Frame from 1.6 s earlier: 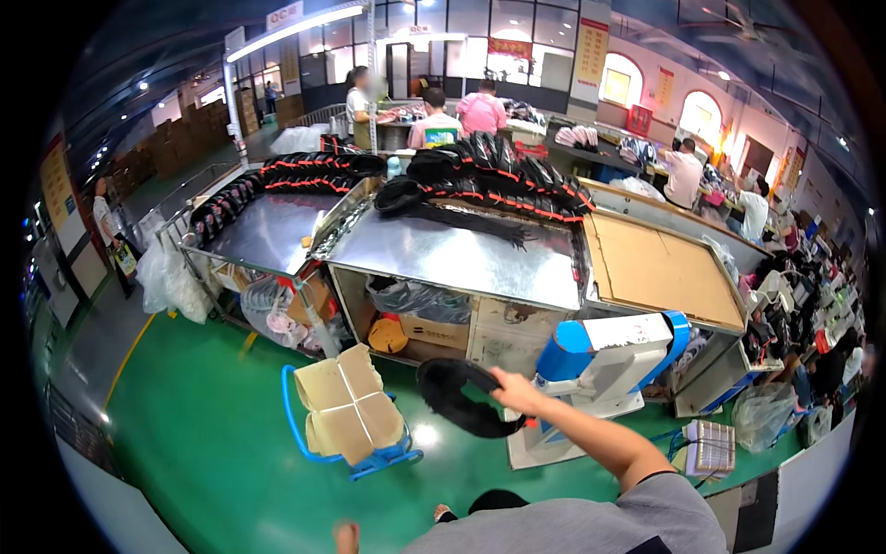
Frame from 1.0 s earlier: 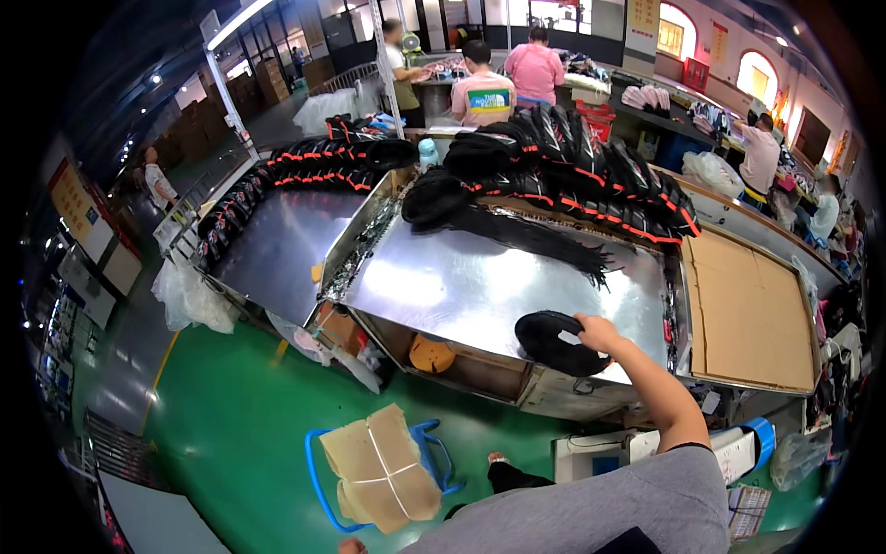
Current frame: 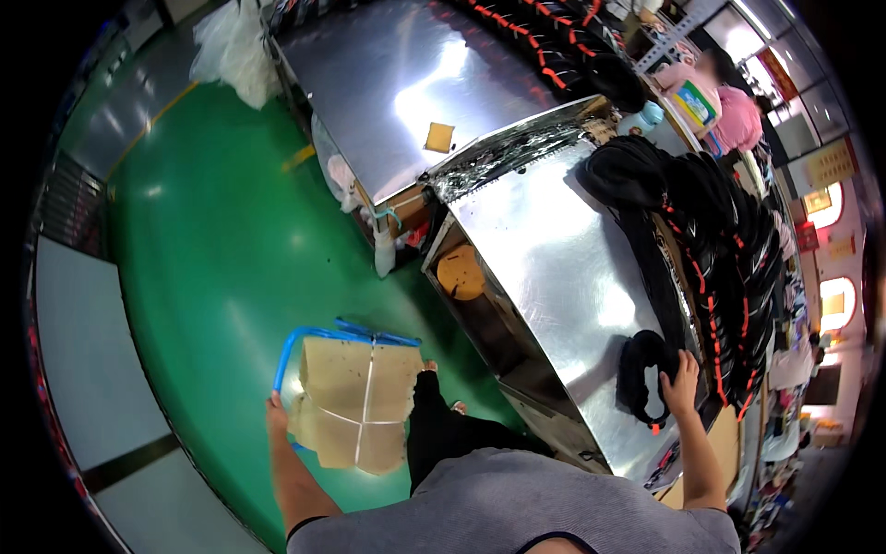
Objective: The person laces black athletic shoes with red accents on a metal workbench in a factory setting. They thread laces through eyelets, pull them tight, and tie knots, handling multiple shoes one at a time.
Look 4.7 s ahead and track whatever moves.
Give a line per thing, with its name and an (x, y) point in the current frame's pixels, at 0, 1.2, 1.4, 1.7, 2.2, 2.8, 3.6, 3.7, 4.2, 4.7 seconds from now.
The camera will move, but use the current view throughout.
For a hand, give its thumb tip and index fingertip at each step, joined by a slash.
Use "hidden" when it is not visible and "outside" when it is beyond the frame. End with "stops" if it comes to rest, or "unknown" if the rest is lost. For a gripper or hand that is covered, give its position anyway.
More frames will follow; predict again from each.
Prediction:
black shoe upper with red accents: (647, 374) (645, 374) (645, 374) (645, 374) (645, 374) (649, 377) (626, 358) (622, 362) (627, 363) (630, 364)
black shoe upper with red accents: (644, 378) (646, 374) (646, 374) (646, 374) (646, 374) (646, 379) (623, 359) stops
blue chair with cardboard seat: (356, 402) (389, 405) (375, 381) hidden hidden hidden hidden hidden hidden hidden
bundle of black laces: (653, 277) (653, 277) (653, 277) (653, 277) (652, 299) (645, 301) stops
wooden drawer: (576, 438) (576, 438) (576, 438) (576, 438) (576, 438) (576, 438) (574, 471) stops
left hand: (273, 391)/(271, 395) (357, 438)/(364, 447) (389, 384)/(380, 394) (556, 266)/(541, 270) (629, 269)/(653, 244) (625, 412)/(643, 392) (607, 407)/(618, 394) (604, 412)/(614, 395) (613, 412)/(619, 395) (616, 419)/(625, 406)
right hand: (665, 373)/(685, 348) (555, 402)/(553, 377) (558, 389)/(552, 366) (553, 395)/(552, 365) (552, 383)/(557, 359) (584, 457)/(600, 463) (545, 481)/(556, 485) (550, 495)/(561, 495) (547, 472)/(544, 460) (539, 478)/(535, 470)

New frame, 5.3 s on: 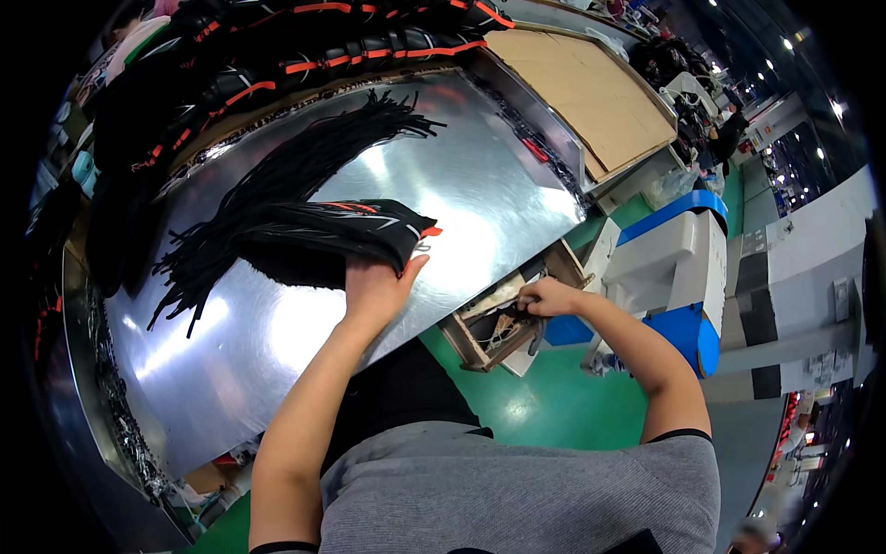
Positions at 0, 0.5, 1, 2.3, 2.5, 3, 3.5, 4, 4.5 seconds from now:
black shoe upper with red accents: (335, 237) (330, 235) (331, 235) (332, 232) (319, 233) (189, 329) (248, 398) (233, 355) (248, 333)
black shoe upper with red accents: (331, 251) (327, 248) (327, 249) (329, 243) (314, 246) (314, 227) (311, 234) (154, 135) (149, 222)
small metal lacing tool: hidden hidden hidden hidden (482, 318) (475, 333) (405, 187) hidden hidden
left hand: (424, 262)/(405, 240) (418, 256)/(403, 239) (417, 260)/(402, 243) (415, 262)/(395, 235) (399, 247)/(371, 232) (267, 251)/(264, 251) (179, 423)/(193, 407) (203, 411)/(205, 385) (150, 328)/(146, 312)
right hand: (529, 311)/(525, 302) (512, 332)/(507, 312) (535, 289)/(528, 283) (486, 342)/(480, 333) (485, 329)/(485, 321) (473, 335)/(466, 323) (396, 217)/(392, 213) (260, 120)/(243, 115) (234, 167)/(213, 166)

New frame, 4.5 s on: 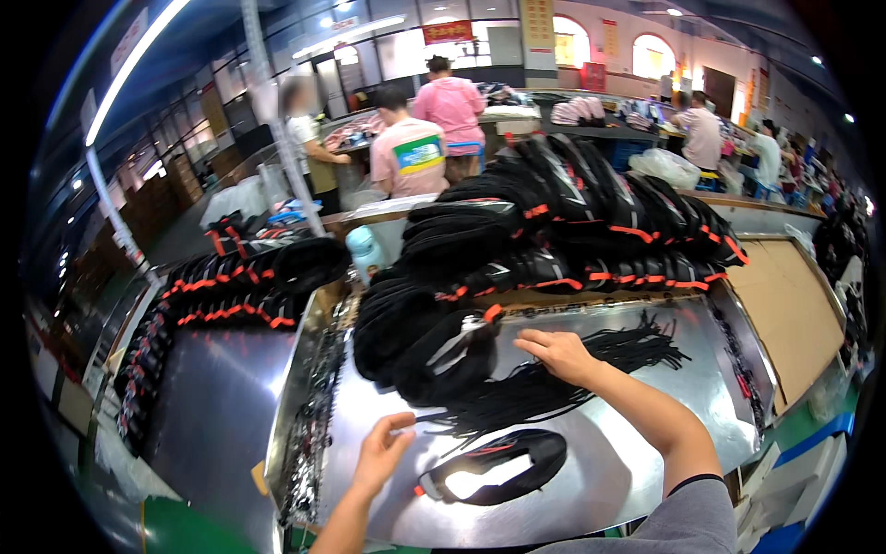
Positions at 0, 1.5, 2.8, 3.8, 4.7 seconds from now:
black shoe upper with red accents: (446, 357) (446, 357) hidden hidden (356, 435)
bundle of black laces: (547, 385) (574, 393) (567, 425) stops
stack of black shoe uppers: (485, 211) (485, 211) (564, 204) (645, 325) (645, 325)
left hand: (413, 434)/(412, 419) (557, 413)/(548, 374) (512, 240)/(515, 237) (511, 349)/(506, 321) (373, 394)/(364, 357)
right hand: (541, 350)/(525, 342) (630, 385)/(635, 366) (643, 219)/(644, 189) (743, 337)/(744, 330) (552, 285)/(555, 272)

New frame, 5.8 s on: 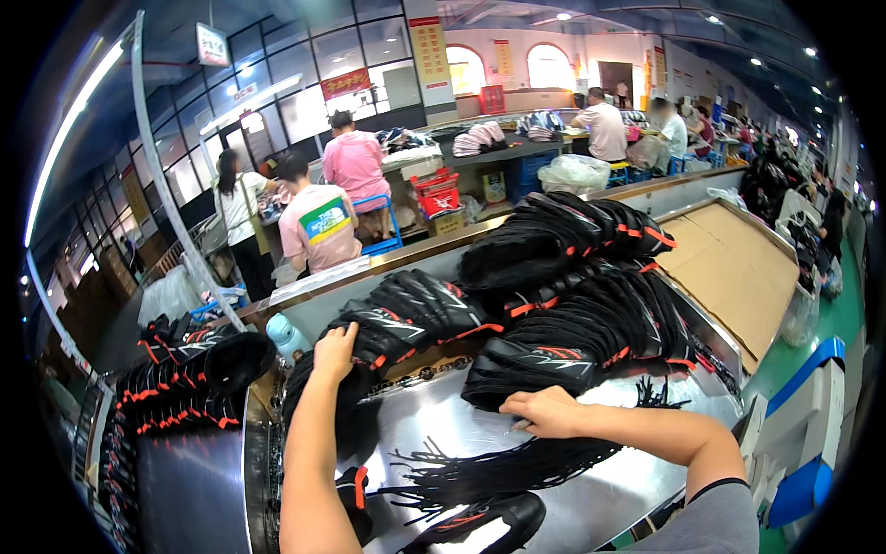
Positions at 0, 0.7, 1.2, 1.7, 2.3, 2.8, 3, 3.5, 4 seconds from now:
black shoe upper with red accents: (478, 528) (478, 528) (478, 528) (478, 528) (478, 528) (481, 543) (473, 540) (495, 551) (502, 534)
black shoe upper with red accents: (349, 507) (349, 507) (349, 507) (349, 507) (339, 524) stops
small metal lacing tool: (522, 424) (516, 385) (529, 397) (580, 487) (562, 487) (550, 487) (546, 486) (454, 452) hidden
stack of black shoe uppers: (581, 339) (619, 344) (622, 404) stops
stack of black shoe uppers: (360, 346) (355, 429) (439, 420) (437, 394) (439, 401) stops
black shoe upper with red accents: hidden (466, 434) (524, 461) (516, 474) (497, 340) (540, 304) stops
left hand: (345, 355)/(353, 325) (330, 413)/(367, 371) (433, 402)/(460, 361) (471, 380)/(481, 355) (339, 514)/(317, 483) outside outside outside (483, 527)/(496, 538)
right hand: (518, 426)/(501, 405) (518, 388)/(503, 370) (523, 402)/(518, 384) (584, 489)/(575, 483) (569, 363)/(567, 359) (554, 416)/(547, 408) (538, 484)/(534, 477) (453, 454)/(453, 451) (730, 460)/(735, 458)

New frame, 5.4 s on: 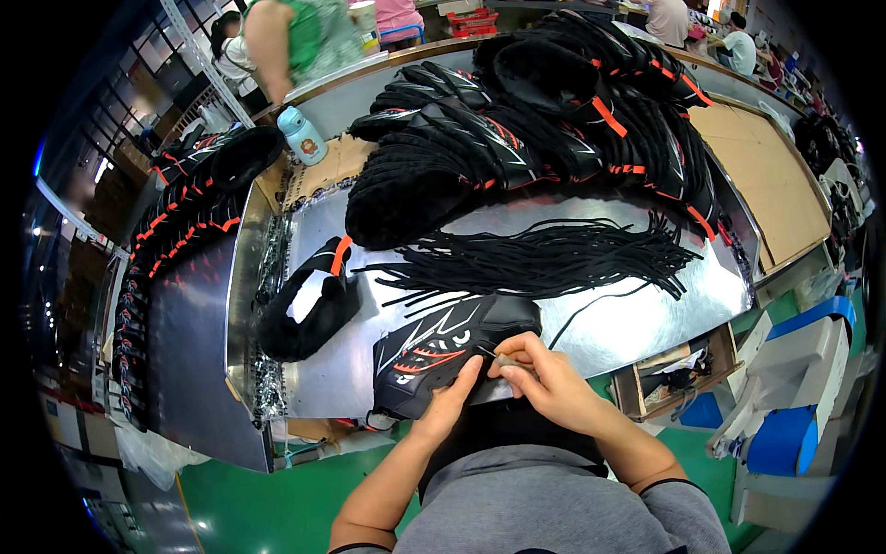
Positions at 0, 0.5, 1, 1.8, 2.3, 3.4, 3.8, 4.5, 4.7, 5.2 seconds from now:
black shoe upper with red accents: (446, 353) (443, 366) (449, 336) (375, 269) (465, 343) (351, 243) (309, 219) (453, 345) stops
small metal lacing tool: (508, 361) hidden hidden hidden (591, 370) (760, 374) (699, 444) (526, 339) (534, 336) (522, 316)
single black lace: (581, 310) (571, 329) (611, 300) (479, 353) (552, 368) (612, 296) (538, 372) (504, 336) (508, 334) (500, 311)
left hand: (471, 360)/(474, 356) (483, 375)/(480, 361) (475, 324)/(493, 329) (367, 329)/(356, 304) (472, 364)/(472, 348) (348, 276)/(338, 255) (304, 263)/(295, 243) (487, 364)/(480, 351) (489, 346)/(482, 350) (499, 358)/(482, 356)
right hand: (501, 371)/(499, 354) (500, 369)/(503, 348) (508, 333)/(520, 293) (529, 392)/(535, 384) (553, 384)/(550, 381) (744, 382)/(732, 370) (668, 462)/(668, 447) (501, 342)/(504, 335) (503, 346)/(504, 343) (498, 317)/(507, 304)

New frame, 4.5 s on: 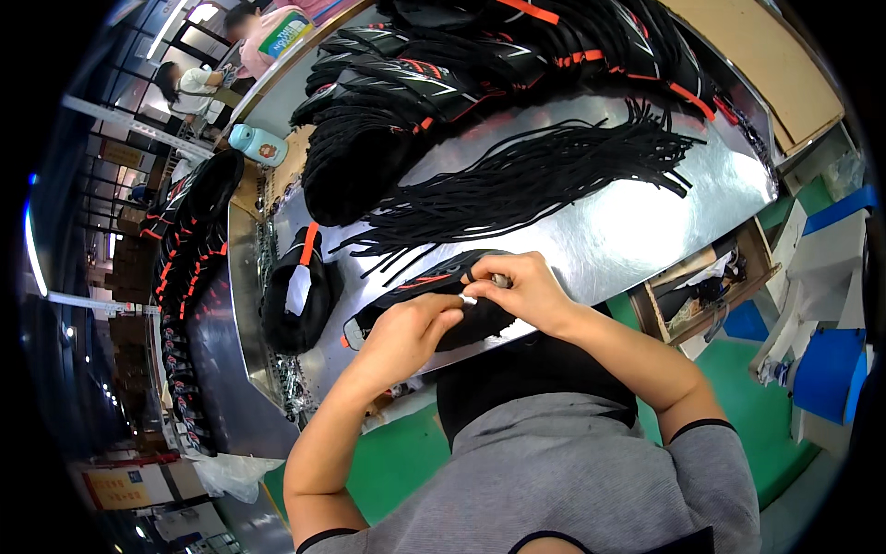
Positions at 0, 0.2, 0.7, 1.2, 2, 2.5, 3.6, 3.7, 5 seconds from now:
black shoe upper with red accents: (436, 299) (435, 295) (437, 299) (454, 293) (460, 291) (431, 296) (440, 296) (441, 295) (461, 280)
small metal lacing tool: (500, 280) (502, 276) (487, 255) (503, 317) (571, 269) (620, 232) (521, 276) (521, 274) (572, 253)
single black lace: (473, 281) (470, 280) (460, 256) (505, 247) (537, 283) (529, 325) (480, 339) (481, 337) (507, 304)
left hand: (458, 317)/(453, 302) (457, 297)/(456, 300) (475, 306)/(459, 307) (471, 295)/(458, 297) (457, 321)/(461, 305) (449, 347)/(460, 329) (460, 285)/(463, 283) (461, 285)/(465, 283) (446, 285)/(448, 277)
right hand: (471, 289)/(473, 280) (466, 295)/(469, 290) (458, 263)/(466, 246) (502, 323)/(507, 308) (486, 317)/(480, 292) (595, 242)/(597, 240) (498, 288)/(522, 281) (499, 289)/(522, 282) (533, 263)/(529, 242)

